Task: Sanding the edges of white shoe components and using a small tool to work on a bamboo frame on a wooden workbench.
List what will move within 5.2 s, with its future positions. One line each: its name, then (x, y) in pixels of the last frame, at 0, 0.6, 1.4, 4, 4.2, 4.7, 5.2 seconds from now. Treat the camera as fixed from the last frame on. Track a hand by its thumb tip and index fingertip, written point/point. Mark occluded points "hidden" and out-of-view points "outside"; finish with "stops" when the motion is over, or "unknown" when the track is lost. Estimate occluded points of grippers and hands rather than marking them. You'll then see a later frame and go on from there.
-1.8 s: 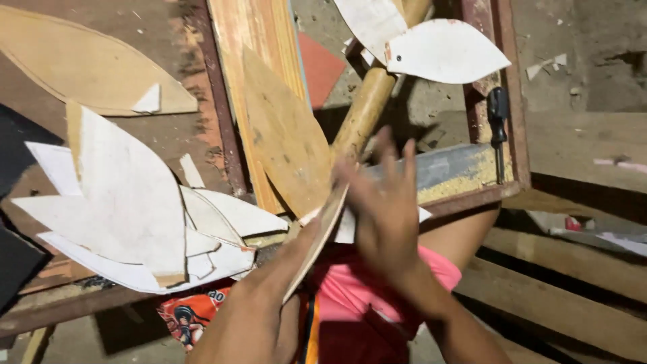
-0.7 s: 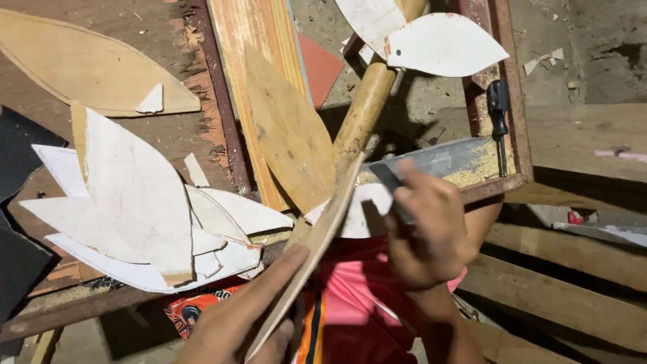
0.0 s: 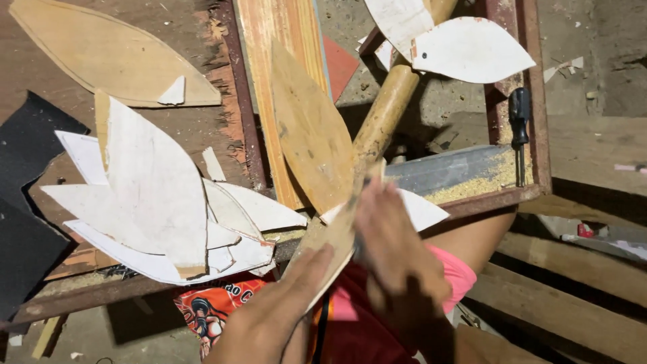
leaf-shaped cutout, tan with a red back: (332, 238) (355, 242) (347, 253) (403, 209) (397, 206) (395, 195) (383, 206)
small folded black sandpaper: (361, 207) (366, 207) (387, 187) (395, 237) (423, 202) (359, 210) (364, 211)
left hand: (295, 306)/(326, 250) (302, 316)/(344, 251) (340, 331)/(342, 240) (391, 270)/(394, 225) (368, 251)/(404, 219) (364, 242)/(391, 197) (368, 238)/(385, 198)
right hand: (387, 258)/(367, 203) (392, 232)/(378, 193) (401, 227)/(389, 183) (454, 269)/(440, 288) (448, 236)/(420, 196) (379, 224)/(382, 208) (413, 221)/(403, 180)

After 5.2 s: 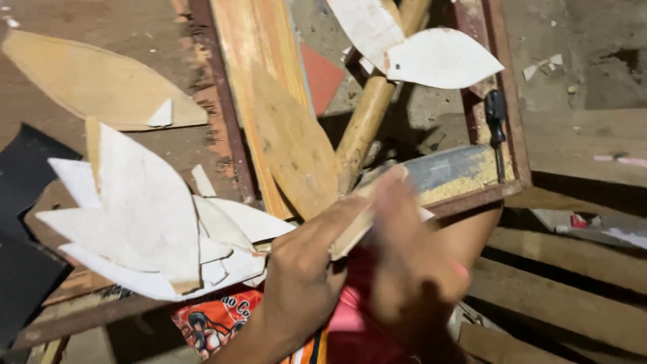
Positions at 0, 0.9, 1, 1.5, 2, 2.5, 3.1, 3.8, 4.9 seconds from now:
leaf-shaped cutout, tan with a red back: (362, 214) (372, 218) (375, 209) (293, 228) (301, 266) (302, 270) (304, 271) (328, 268) (350, 252)
small folded black sandpaper: (352, 219) (362, 220) (364, 221) (361, 213) (358, 204) (356, 195) (344, 208) (363, 210) (369, 206)
left hand: (350, 245)/(363, 207) (355, 248)/(370, 212) (350, 248)/(367, 214) (313, 251)/(264, 195) (293, 316)/(285, 261) (294, 287)/(307, 254) (297, 272)/(308, 248) (326, 312)/(325, 260) (334, 304)/(348, 236)
right hand: (397, 226)/(384, 188) (414, 219)/(401, 184) (396, 247)/(381, 209) (426, 199)/(415, 170) (397, 196)/(386, 170) (379, 218)/(345, 186) (386, 235)/(340, 199) (394, 272)/(367, 258) (369, 241)/(366, 222)

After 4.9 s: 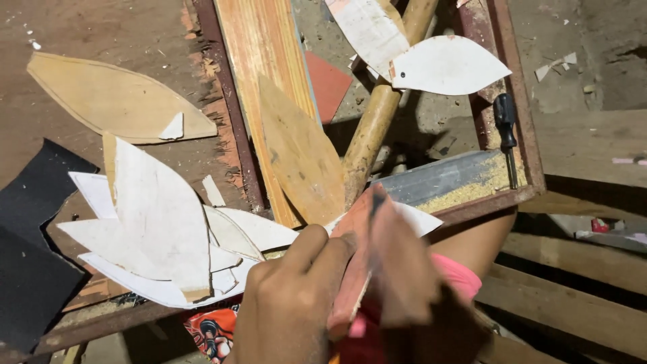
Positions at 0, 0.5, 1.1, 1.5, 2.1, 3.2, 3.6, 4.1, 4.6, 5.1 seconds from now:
leaf-shaped cutout, tan with a red back: (356, 258) (366, 244) (357, 258) (355, 253) (342, 274) (330, 268) (326, 262) (321, 274) (310, 278) (70, 242)
small folded black sandpaper: (376, 210) (359, 236) (373, 218) (375, 206) (376, 197) (388, 216) (387, 201) (350, 212) (436, 181) (453, 208)
left hand: (340, 310)/(353, 242) (352, 286)/(350, 268) (319, 272)/(328, 277) (325, 273)/(328, 271) (338, 286)/(331, 282) (313, 294)/(307, 298) (319, 279)/(304, 294) (308, 286)/(303, 297) (317, 294)/(312, 290) (124, 294)/(66, 282)
right hand: (376, 246)/(373, 227) (368, 259)/(371, 253) (392, 288)/(378, 237) (405, 281)/(393, 216) (418, 260)/(391, 223) (417, 235)/(395, 212) (398, 227)/(380, 188) (398, 259)/(366, 214) (442, 189)/(436, 163) (462, 216)/(461, 196)

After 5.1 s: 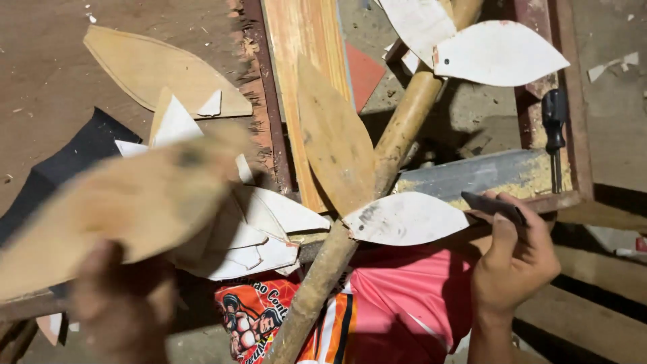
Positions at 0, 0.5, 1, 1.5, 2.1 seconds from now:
leaf-shaped cutout, tan with a red back: (116, 207) (87, 180) (163, 177) (139, 149) (15, 96)
small folded black sandpaper: (493, 207) (488, 224) (480, 224) (490, 223) (450, 240)
pile of white leaf-shaped cutouts: (227, 233) (227, 233) (227, 233) (181, 189) (94, 135)
large black sandpaper sheet: (61, 162) (61, 162) (61, 162) (26, 175) outside
left hand: (159, 262)/(111, 244) (51, 168)/(55, 159) (158, 196)/(115, 219) (244, 226)/(180, 170) (98, 153)/(64, 139)
right hand: (503, 216)/(504, 196) (499, 231)/(500, 209) (491, 228)/(492, 210) (501, 229)/(501, 211) (452, 238)/(480, 217)

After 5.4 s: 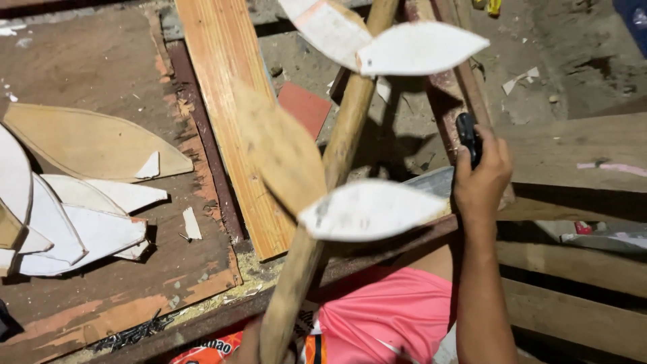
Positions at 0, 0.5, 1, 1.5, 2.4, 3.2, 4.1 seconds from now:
black-handled screwdriver: (468, 140) (477, 137) (474, 140) (453, 204) (351, 299) (344, 314) (324, 337)
bamboo pole with attached leaf cutouts: (339, 157) (343, 131) (341, 146) (334, 162) (322, 182) (323, 181) (324, 176)
left hand: (285, 345)/(276, 323) (323, 239)/(305, 223) (329, 243)/(303, 213) (314, 282)/(294, 243) (277, 321)/(274, 300) (274, 320)/(273, 302) (284, 311)/(275, 298)
right hand: (468, 149)/(475, 127) (471, 146)/(479, 125) (473, 146)/(480, 122) (447, 202)/(495, 184) (355, 296)/(394, 265) (343, 323)/(382, 294) (313, 358)/(332, 337)

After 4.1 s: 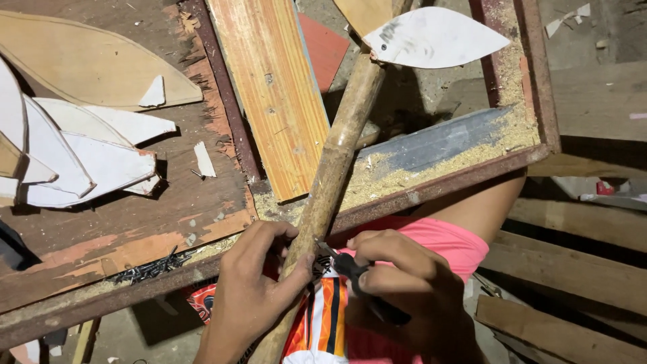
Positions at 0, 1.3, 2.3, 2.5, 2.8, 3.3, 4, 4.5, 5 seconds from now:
black-handled screwdriver: (362, 281) (390, 247) (381, 257) (379, 253) (366, 264) (368, 272) (382, 258) (391, 254) (385, 242)
bamboo pole with attached leaf cutouts: (356, 106) (357, 107) (355, 110) (357, 108) (356, 105) (372, 94) (373, 94) (366, 97) (362, 101)
left hand: (306, 254)/(296, 241) (308, 255)/(298, 239) (313, 254)/(300, 237) (315, 252)/(300, 238) (331, 238)/(336, 220) (334, 240)/(346, 230) (339, 240)/(346, 228) (343, 238)/(341, 216) (335, 233)/(339, 218)
right hand: (345, 303)/(367, 282) (367, 243)/(419, 229) (352, 260)/(389, 270) (356, 248)/(385, 256) (344, 256)/(365, 270) (348, 258)/(369, 272) (417, 274)/(380, 254) (394, 264)/(417, 258) (411, 272)/(405, 246)

